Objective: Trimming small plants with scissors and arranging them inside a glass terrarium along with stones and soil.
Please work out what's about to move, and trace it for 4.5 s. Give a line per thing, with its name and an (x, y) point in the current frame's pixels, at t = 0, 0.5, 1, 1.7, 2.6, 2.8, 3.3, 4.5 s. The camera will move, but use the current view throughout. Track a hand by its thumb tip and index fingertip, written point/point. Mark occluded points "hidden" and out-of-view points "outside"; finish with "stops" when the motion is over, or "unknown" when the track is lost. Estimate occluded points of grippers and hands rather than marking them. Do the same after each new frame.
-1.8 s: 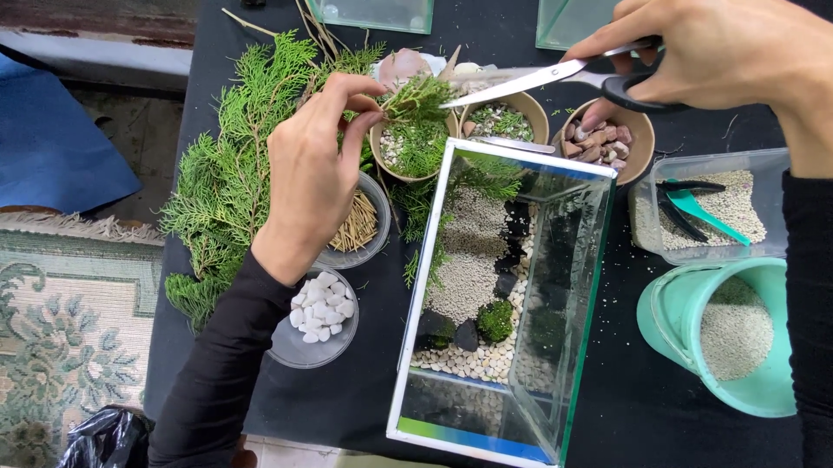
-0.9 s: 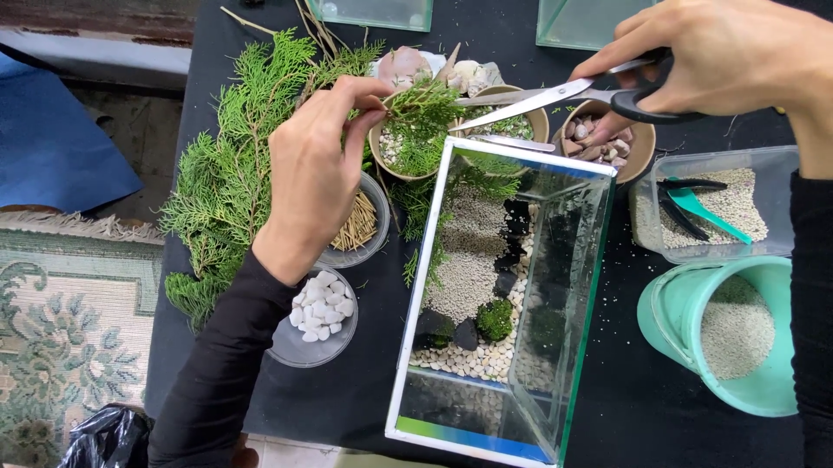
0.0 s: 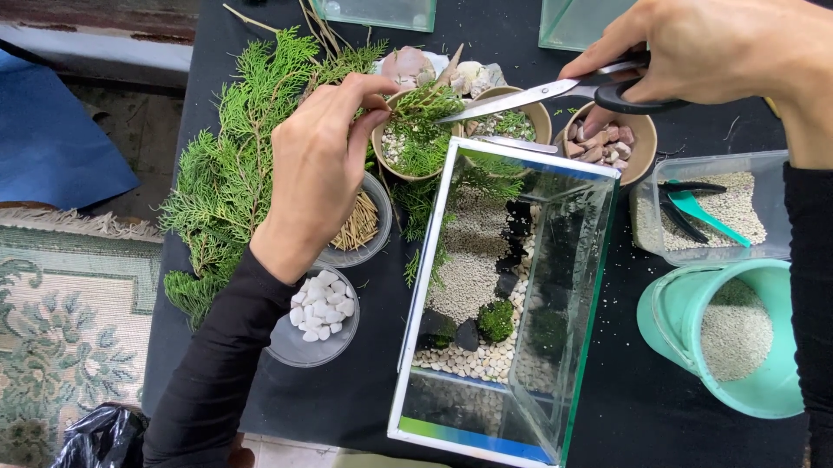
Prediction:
black-handled scissors: (568, 86) (583, 72) (589, 80) (605, 89) (562, 89) (563, 93) (560, 95) (570, 95)
small green conifer sprig: (424, 107) (422, 102) (427, 101) (423, 96) (417, 74) (416, 71) (419, 73) (419, 65)
left hand: (385, 111)/(391, 88) (378, 111)/(386, 83) (385, 114)/(388, 82) (378, 110)/(376, 86) (373, 103)/(370, 83) (370, 101)/(367, 80) (374, 105)/(372, 83) (367, 98)/(366, 77)
right hand: (618, 96)/(575, 71) (630, 91)/(598, 58) (638, 99)/(594, 64) (644, 148)/(608, 87) (594, 141)/(563, 88) (596, 147)/(565, 95) (587, 142)/(560, 99) (604, 145)/(574, 91)

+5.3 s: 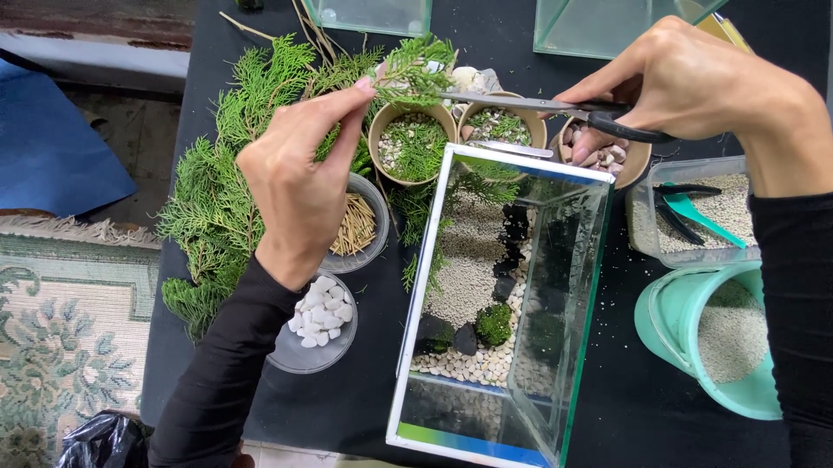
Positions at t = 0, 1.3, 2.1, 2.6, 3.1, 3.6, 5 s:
black-handled scissors: (557, 107) (562, 78) (579, 67) (531, 126) hidden hidden hidden
small green conifer sprig: (414, 73) (412, 79) (406, 78) (416, 89) (444, 93) (433, 106) (436, 106)
left hand: (365, 106)/(363, 85) (361, 113)/(365, 89) (354, 113)/(361, 91) (366, 124)/(373, 100) (393, 136)/(398, 114) (401, 150)/(398, 119) (416, 159)/(406, 138)
right hand: (587, 153)/(558, 111) (592, 110)/(569, 68) (621, 99)/(594, 60) (565, 162)/(548, 118) (451, 127)/(429, 59) (447, 114)/(441, 71) (419, 125)/(411, 49)

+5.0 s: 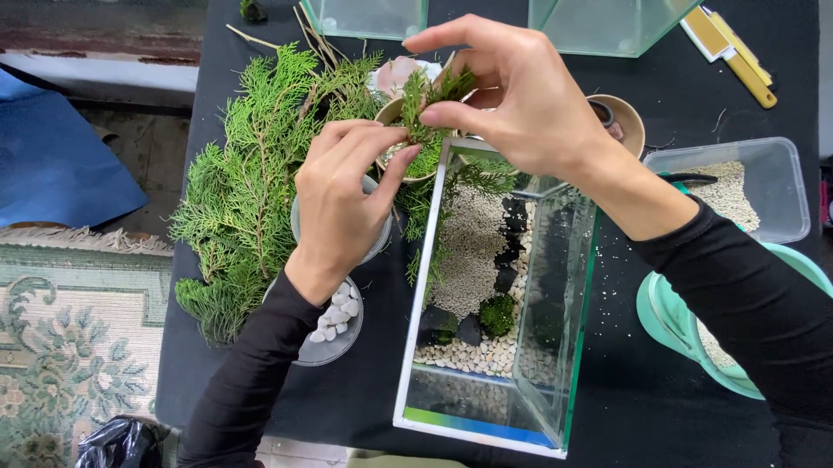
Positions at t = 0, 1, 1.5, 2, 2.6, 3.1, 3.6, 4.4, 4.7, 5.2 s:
small green conifer sprig: (432, 101) (444, 118) (461, 109) (502, 111) (522, 109) (525, 121) (517, 128) (520, 147) (517, 170) (514, 170)
metal tweezers: (508, 142) (508, 142) (508, 142) (508, 142) (508, 142) (508, 142) (508, 142) (508, 142) (508, 142) (532, 126)
left hand: (415, 153)/(406, 134) (425, 156)/(420, 147) (429, 143)/(427, 138) (476, 151)/(472, 137) (471, 153)/(471, 134) (468, 149)/(471, 136) (468, 153)/(468, 140) (475, 167)/(471, 154) (472, 178)/(470, 166) (470, 180)/(466, 168)
right hand: (417, 119)/(407, 48) (424, 141)/(407, 117) (441, 126)/(440, 107) (492, 122)/(495, 101) (496, 121)/(502, 87) (526, 170)/(521, 97) (585, 89)/(562, 52) (560, 99)/(549, 85) (544, 148)/(502, 135) (530, 127)/(517, 105)

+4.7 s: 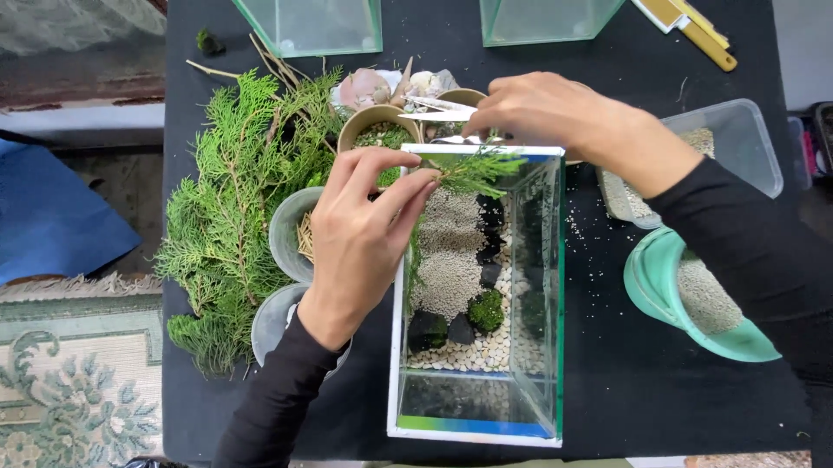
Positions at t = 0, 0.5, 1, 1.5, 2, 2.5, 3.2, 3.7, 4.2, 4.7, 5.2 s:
small green conifer sprig: (476, 169) (473, 169) (459, 155) (457, 155) (458, 159) (452, 154) (449, 154) (454, 154) (454, 153) (474, 166) (474, 177)
metal tweezers: (469, 139) (491, 122) (628, 79) (533, 225) (511, 199) (496, 201) (488, 176) (493, 176) (495, 177) (524, 180) (524, 191)
left hand: (434, 182)/(430, 171) (433, 184)/(426, 173) (422, 177)/(416, 167) (419, 176)/(413, 167) (420, 176)/(414, 170) (409, 174)/(405, 170) (408, 172)/(404, 171) (411, 174)/(407, 170) (416, 173)/(409, 169) (447, 184)/(428, 141) (457, 200)/(450, 150)
right hand: (512, 140)/(469, 132) (493, 122)/(477, 102) (620, 123)/(610, 93) (546, 243)/(517, 223) (513, 210)/(504, 184) (510, 215)/(506, 200) (502, 185)/(493, 167) (504, 186)/(491, 163) (514, 178)/(496, 158) (556, 185)/(536, 170) (536, 189)/(550, 194)

